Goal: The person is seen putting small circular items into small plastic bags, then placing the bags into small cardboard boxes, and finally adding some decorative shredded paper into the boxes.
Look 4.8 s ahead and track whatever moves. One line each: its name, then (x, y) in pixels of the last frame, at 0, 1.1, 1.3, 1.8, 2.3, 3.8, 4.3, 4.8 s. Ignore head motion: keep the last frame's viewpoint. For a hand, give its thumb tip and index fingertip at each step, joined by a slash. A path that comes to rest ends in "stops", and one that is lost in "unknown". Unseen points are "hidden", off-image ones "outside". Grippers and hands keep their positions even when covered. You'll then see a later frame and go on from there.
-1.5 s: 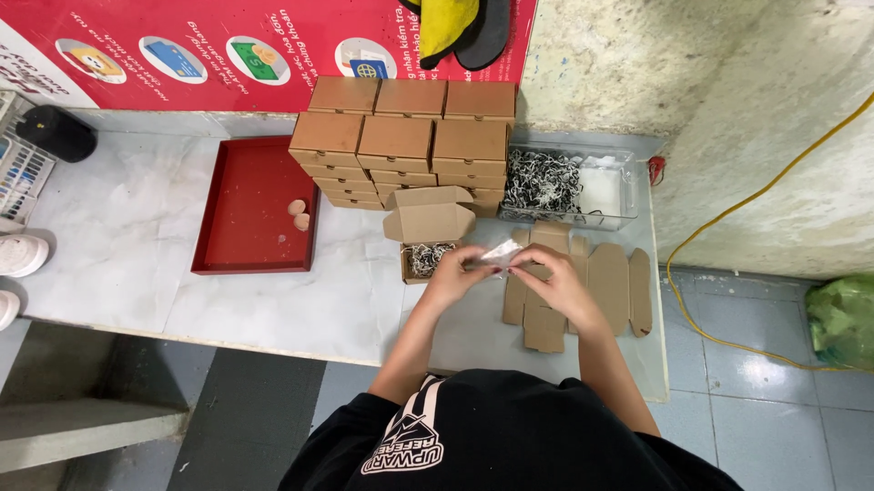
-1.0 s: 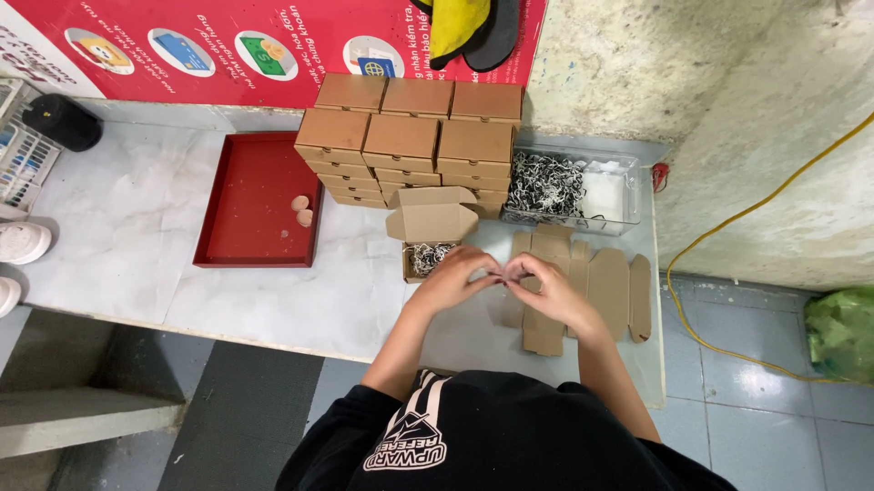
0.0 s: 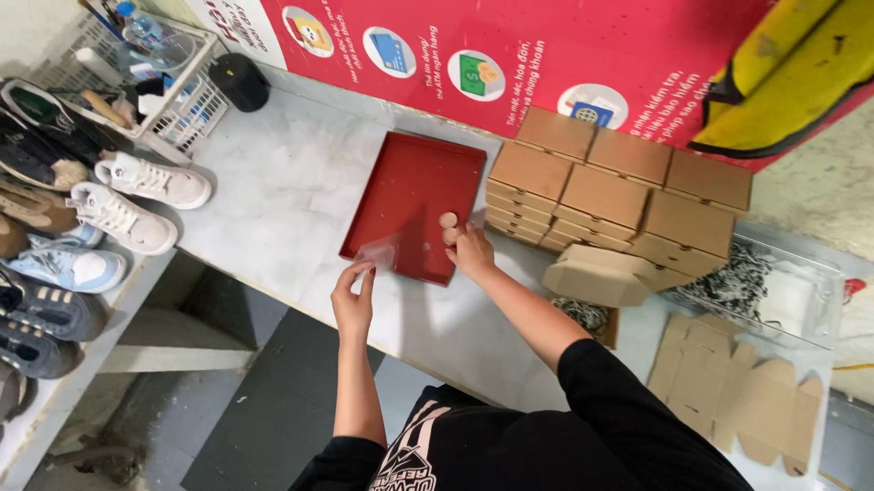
small clear plastic bag: (376, 256) (591, 302) (639, 320) (655, 312) (575, 307) (623, 302) (659, 305) hidden
small round tan disc: (451, 236) (614, 301) (630, 310) (660, 325) (581, 313) (635, 313) (669, 320) hidden
small brown cardboard box: (590, 303) (590, 303) (590, 303) (590, 303) (590, 303) (634, 288) (673, 307) (677, 322)
left hand: (370, 272)/(370, 265) (585, 322)/(595, 313) (632, 335)/(641, 328) (631, 311)/(635, 304) (550, 302)/(547, 298) (617, 338)/(579, 256) (641, 328)/(627, 260) (643, 327)/(637, 271)
right hand: (445, 251)/(456, 230) (620, 304)/(605, 281) (657, 327)/(644, 316) (675, 342)/(662, 333) (597, 309)/(601, 306) (685, 293)/(670, 271) (683, 335)/(728, 289) (693, 332)/(726, 294)

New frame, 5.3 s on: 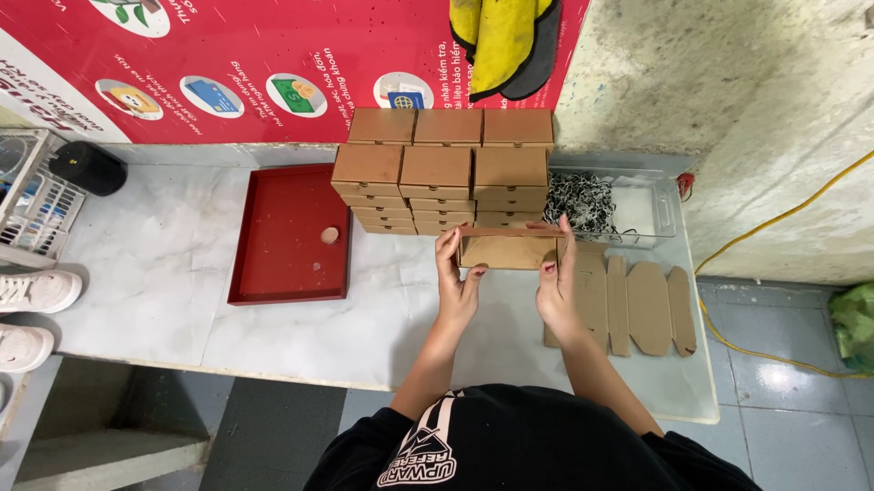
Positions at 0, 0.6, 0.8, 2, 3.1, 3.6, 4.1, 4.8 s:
small brown cardboard box: (509, 248) (503, 256) (495, 257) (476, 135) stops
foldable brown cardboard box: (619, 303) (619, 303) (619, 303) (619, 303) (608, 303) (634, 331) (638, 318) (511, 218)
left hand: (484, 263)/(458, 231) (469, 257)/(458, 235) (461, 266)/(454, 240) (337, 186)/(340, 184) (529, 293)/(531, 283) (565, 279)/(565, 276) (566, 285)/(564, 285) (460, 274)/(446, 256)
right hand: (546, 266)/(566, 216) (544, 258)/(550, 239) (521, 267)/(522, 232) (558, 172)/(547, 173) (539, 297)/(560, 286) (569, 307)/(567, 300) (573, 309)/(568, 306) (558, 250)/(550, 242)

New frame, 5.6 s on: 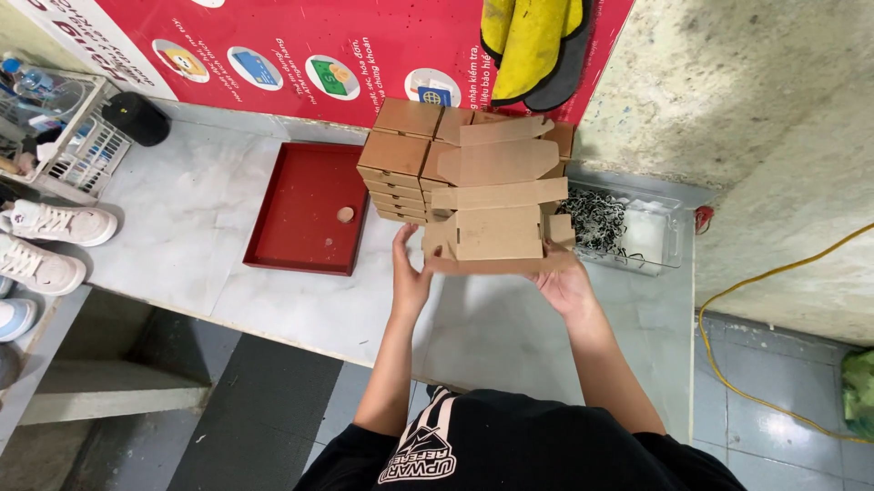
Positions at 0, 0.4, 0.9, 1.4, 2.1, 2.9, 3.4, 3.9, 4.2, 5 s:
foldable brown cardboard box: (497, 211) (492, 221) (487, 226) (492, 235) (509, 251) (506, 247) (498, 255) (493, 248) (463, 268) (446, 256)
left hand: (436, 253)/(410, 225) (473, 298)/(421, 212) (468, 281)/(424, 217) (469, 284)/(440, 234) (491, 309)/(467, 242) (466, 270)/(448, 222) (468, 259)/(456, 231) (453, 257)/(452, 243) (432, 273)/(430, 267) (564, 245)/(568, 229)
right hand: (551, 245)/(537, 235) (544, 248)/(530, 238) (569, 250)/(559, 215) (541, 260)/(555, 223) (535, 256)/(544, 224) (540, 256)/(549, 217) (533, 241)/(533, 226) (518, 238)/(510, 237) (509, 269)/(515, 255) (591, 211)/(593, 206)

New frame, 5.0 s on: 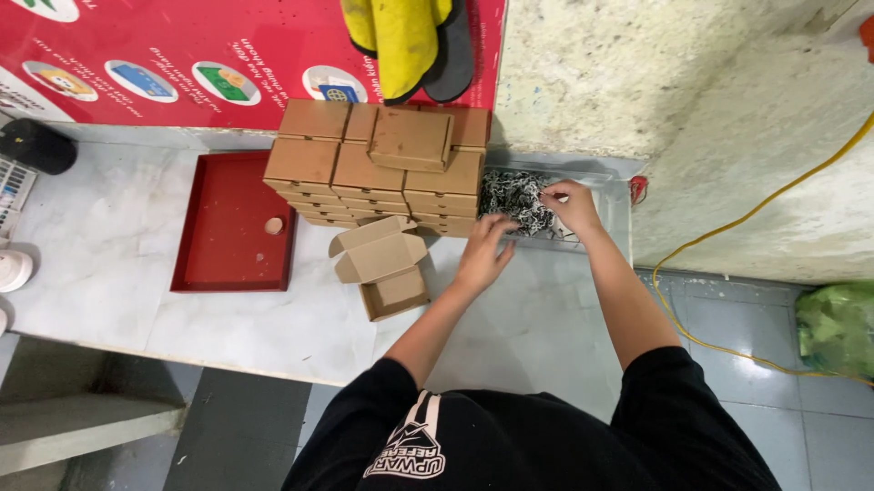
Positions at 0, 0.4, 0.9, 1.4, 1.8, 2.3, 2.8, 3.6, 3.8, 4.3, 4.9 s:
foldable brown cardboard box: (386, 273) (386, 273) (386, 273) (386, 273) (386, 273) (386, 273) (386, 273) (404, 277) (405, 272) (411, 275) (413, 274)
clump of black and white shredded paper: (539, 205) (535, 200) (554, 173) (594, 161) (619, 169) (464, 254) (387, 284) (403, 302) (404, 302) (409, 302) (412, 303)
left hand: (511, 244)/(513, 227) (530, 216)/(528, 184) (501, 213)/(503, 214) (531, 207)/(533, 208) (541, 231)/(527, 192) (464, 264)/(471, 254) (418, 299)/(409, 266) (397, 310)/(399, 283) (401, 303)/(406, 285) (402, 305)/(399, 288) (437, 315)/(426, 297)
right hand: (541, 199)/(543, 193) (541, 206)/(538, 190) (572, 166)/(570, 155) (606, 159)/(602, 146) (628, 179)/(627, 164) (485, 241)/(477, 233) (411, 270)/(402, 263) (437, 289)/(430, 272) (430, 303)/(427, 291) (448, 289)/(437, 285) (455, 288)/(452, 289)

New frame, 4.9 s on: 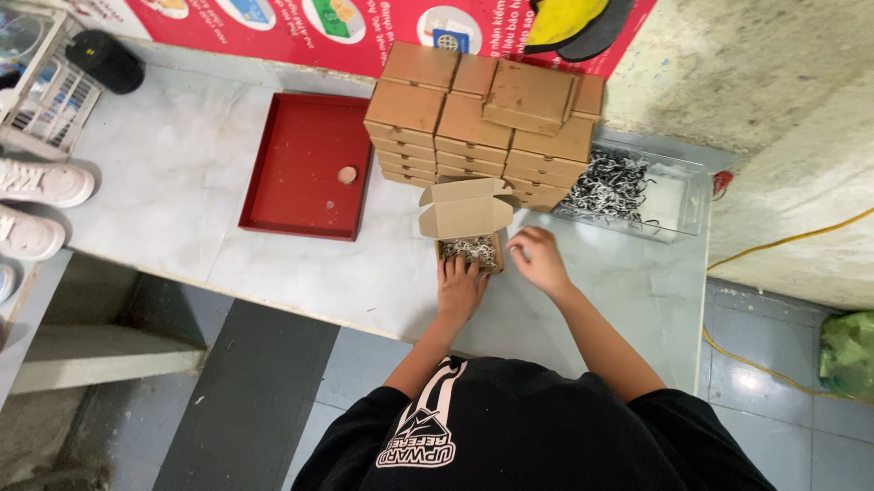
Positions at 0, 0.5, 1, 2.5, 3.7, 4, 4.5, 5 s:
foldable brown cardboard box: (467, 232) (469, 237) (477, 238) (483, 243) stops
small clear plastic bag: hidden hidden hidden (498, 223) (389, 217) (391, 205) (393, 211) (367, 220)
left hand: (487, 276)/(476, 257) (451, 264)/(437, 240) (457, 259)/(445, 236) (494, 257)/(504, 245) (383, 207)/(388, 206) (377, 202)/(377, 182) (374, 208)/(376, 199) (370, 213)/(368, 216)
right hand: (513, 249)/(509, 250) (632, 218)/(654, 218) (656, 199)/(659, 203) (528, 229)/(518, 226) (401, 206)/(403, 190) (415, 209)/(421, 198) (403, 233)/(415, 205) (370, 222)/(361, 190)

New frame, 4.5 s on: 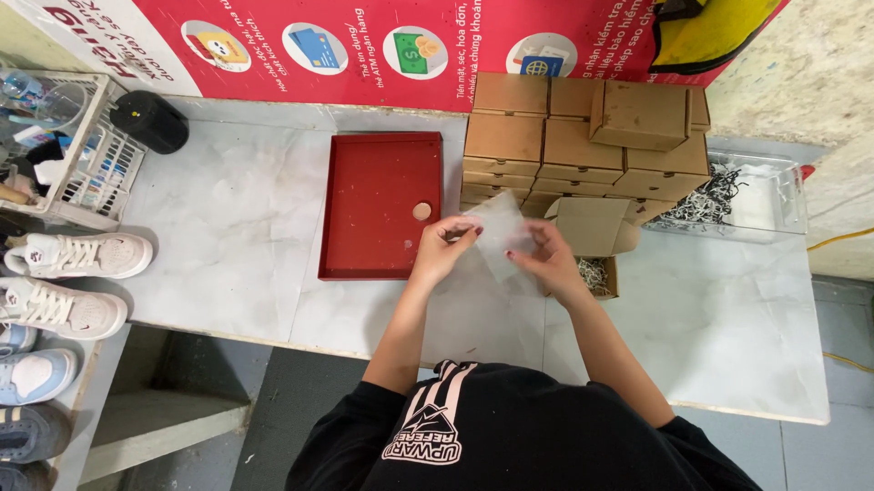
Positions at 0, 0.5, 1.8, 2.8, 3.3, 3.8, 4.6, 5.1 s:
foldable brown cardboard box: (593, 254) (593, 254) (593, 254) (593, 254) (593, 254) (593, 254) (593, 254) (571, 251)
small clear plastic bag: (497, 235) (480, 247) (441, 255) (447, 258) (524, 239) (623, 242) (581, 248) (559, 265)
small round tan disc: (422, 210) (422, 210) (422, 210) (452, 226) (521, 249) (623, 253) (581, 252) (562, 272)
left hand: (477, 233)/(476, 224) (475, 239)/(471, 243) (433, 254)/(430, 247) (446, 248)/(445, 241) (519, 244)/(516, 237) (619, 236)/(611, 231) (550, 247)/(544, 237) (536, 272)/(523, 254)
right hand: (513, 256)/(520, 225) (492, 250)/(485, 219) (448, 227)/(442, 217) (465, 238)/(447, 217) (544, 232)/(537, 217) (635, 219)/(627, 213) (613, 254)/(608, 252) (586, 268)/(595, 251)

